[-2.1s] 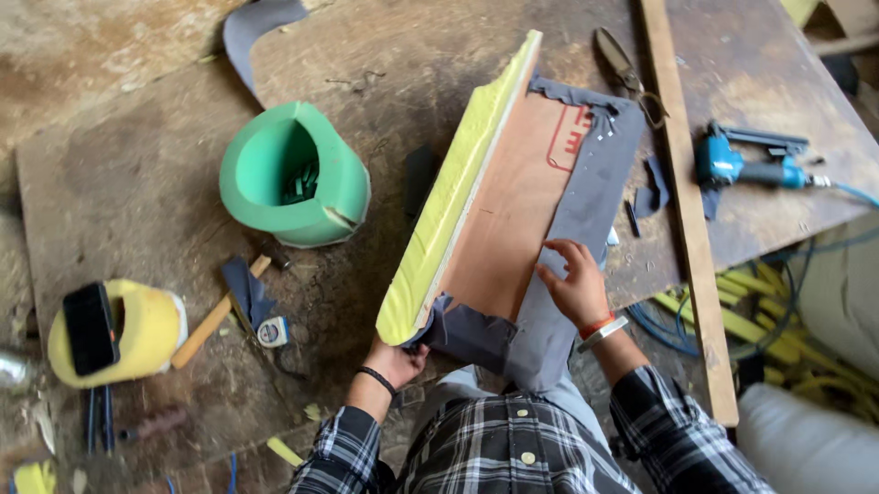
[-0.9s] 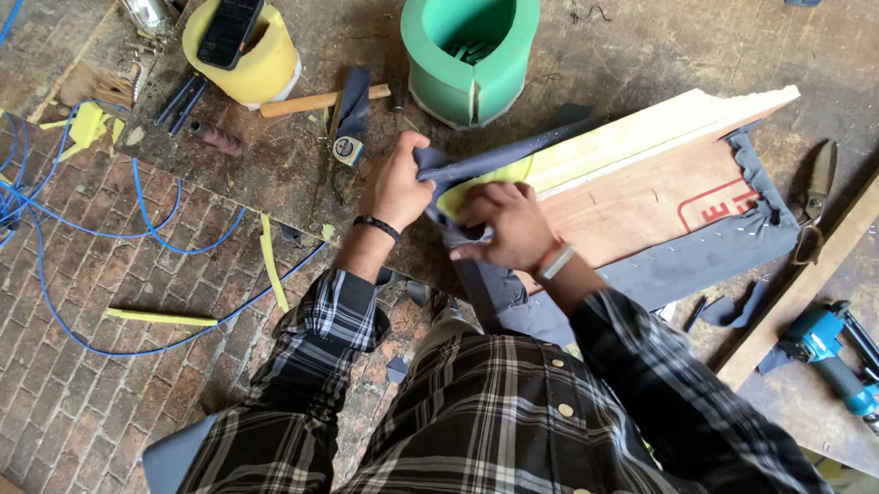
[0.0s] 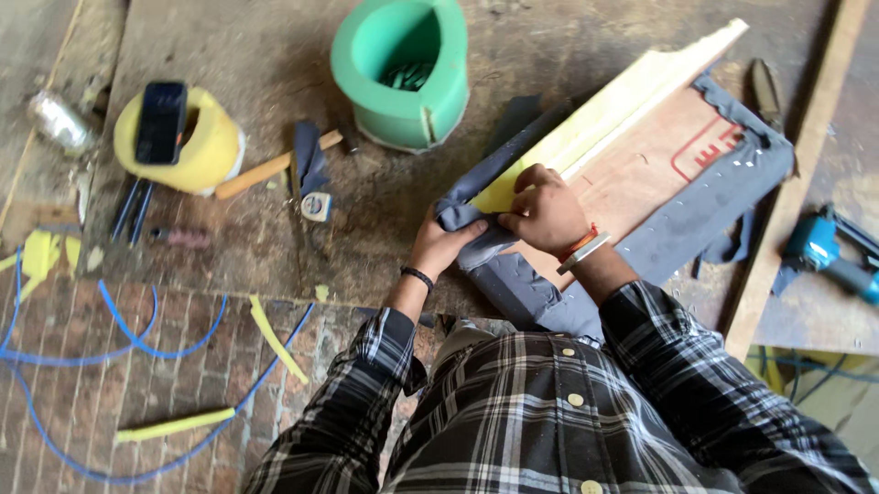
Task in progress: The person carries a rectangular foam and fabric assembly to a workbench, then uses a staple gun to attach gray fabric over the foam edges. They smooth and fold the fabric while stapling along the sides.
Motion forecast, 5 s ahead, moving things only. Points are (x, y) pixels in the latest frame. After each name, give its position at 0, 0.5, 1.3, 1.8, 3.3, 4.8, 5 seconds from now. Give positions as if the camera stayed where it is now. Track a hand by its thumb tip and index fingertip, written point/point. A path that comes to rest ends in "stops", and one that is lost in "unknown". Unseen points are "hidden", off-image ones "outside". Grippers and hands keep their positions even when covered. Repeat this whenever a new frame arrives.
wooden panel assembly with yellow foam and gray fabric: (625, 192) (618, 208) (629, 199) (631, 212) (625, 220) (606, 218) (612, 216)
blue pneumatic staple gun: (831, 254) (831, 254) (774, 309) (553, 269) (558, 323) (520, 296) (525, 294)
left hand: (483, 223)/(462, 206) (499, 234)/(476, 201) (506, 227)/(476, 183) (529, 230)/(507, 193) (507, 259)/(516, 255) (490, 244)/(506, 213) (486, 237)/(499, 201)
right hand: (504, 222)/(512, 215) (670, 213)/(667, 192) (743, 329)/(753, 312) (550, 303)/(566, 300) (541, 335)/(542, 305) (510, 305)/(507, 290) (515, 305)/(514, 286)

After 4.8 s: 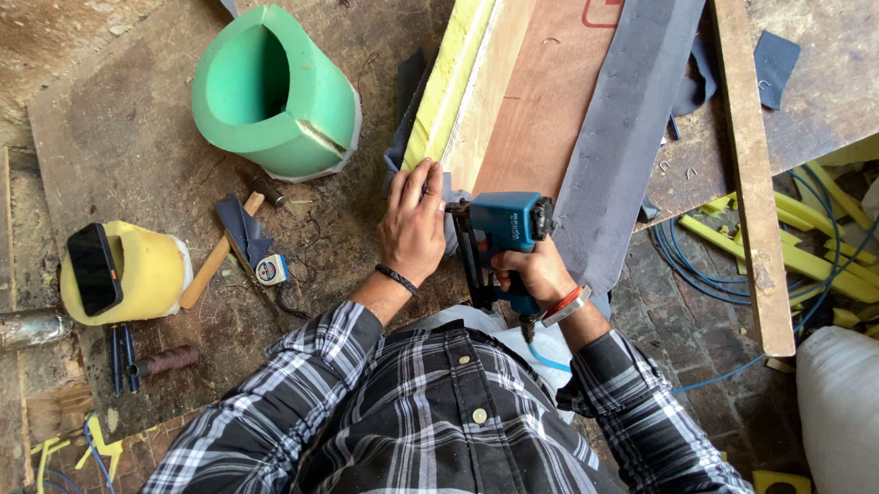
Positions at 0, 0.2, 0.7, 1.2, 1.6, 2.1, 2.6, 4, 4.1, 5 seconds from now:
wooden panel assembly with yellow foam and gray fabric: (543, 110) (546, 103) (548, 96) (530, 93) (447, 175) (473, 189) (487, 196) (460, 165) (455, 167) (417, 144)
blue pneumatic staple gun: (501, 244) (505, 240) (598, 203) (814, 74) (798, 66) stops
black-handled utility knife: (647, 211) (647, 211) (647, 211) (647, 211) (628, 158) (658, 25) outside outside stops
left hand: (439, 206)/(436, 164) (426, 199)/(421, 155) (460, 206)/(432, 163) (456, 129)/(412, 90) (374, 218)/(322, 183) (385, 209)/(351, 166) (416, 118)/(412, 134) (426, 52)/(403, 32) (405, 45)/(397, 38) (266, 221)/(255, 214)
right hand: (495, 260)/(485, 245) (499, 256)/(488, 237) (583, 224)/(583, 212) (777, 105)/(812, 63) (626, 163)/(647, 127) (646, 76)/(678, 36) (551, 26)/(556, 9) outside outside (375, 0)/outside

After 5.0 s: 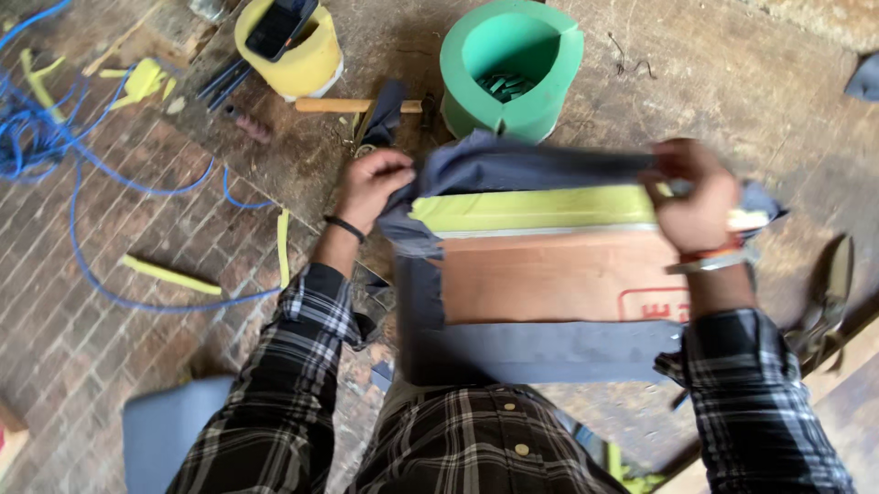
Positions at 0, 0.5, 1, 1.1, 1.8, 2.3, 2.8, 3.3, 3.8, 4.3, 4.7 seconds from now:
wooden panel assembly with yellow foam and gray fabric: (549, 268) (556, 288) (564, 301) (567, 302) (573, 300) (568, 312) (580, 311) (594, 308) (604, 315) (590, 320) (598, 302)
left hand: (410, 177)/(410, 166) (434, 232)/(444, 206) (434, 235)/(455, 216) (430, 239)/(455, 221) (448, 235)/(455, 226) (442, 286)/(456, 233) (440, 280)/(457, 240) (447, 231)/(464, 214) (466, 289)/(479, 219) (454, 299)/(472, 223) (530, 285)/(550, 206)
right hand: (643, 174)/(651, 147) (486, 190)/(473, 174) (532, 300)/(539, 283) (504, 301)/(512, 290) (471, 177)/(492, 182) (494, 280)/(480, 292) (497, 304)/(492, 320) (484, 294)/(479, 315) (474, 297)/(466, 319) (498, 333)/(510, 323) (729, 202)/(735, 142)

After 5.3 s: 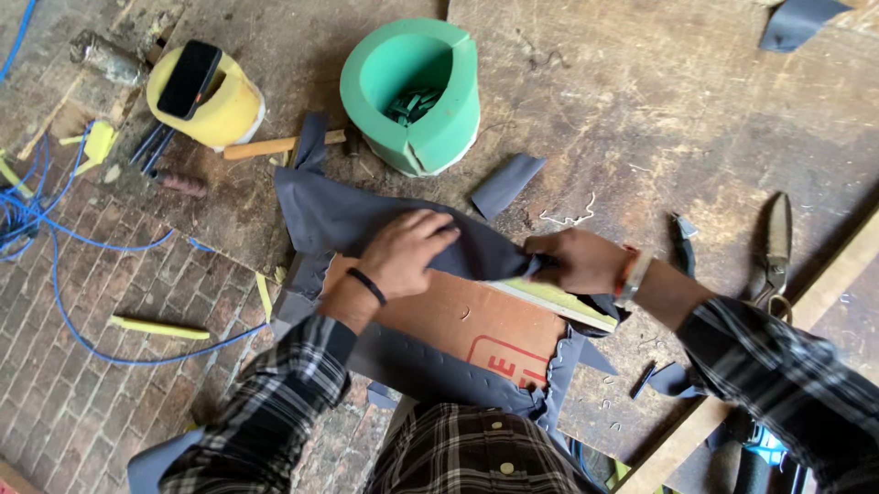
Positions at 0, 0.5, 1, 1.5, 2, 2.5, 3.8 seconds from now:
wooden panel assembly with yellow foam and gray fabric: (439, 302) (443, 307) (434, 308) (438, 326) (439, 335) (449, 323) (423, 293)
left hand: (433, 260)/(451, 231) (458, 284)/(450, 252) (450, 277)/(450, 276) (553, 293)/(559, 300) (551, 309)/(548, 295) (542, 300)/(550, 281) (494, 284)/(501, 276)
right hand: (530, 277)/(523, 252) (546, 324)/(531, 278) (544, 305)/(537, 305) (537, 341)/(536, 339) (592, 340)/(578, 320) (580, 341)/(577, 331) (531, 294)/(530, 275)

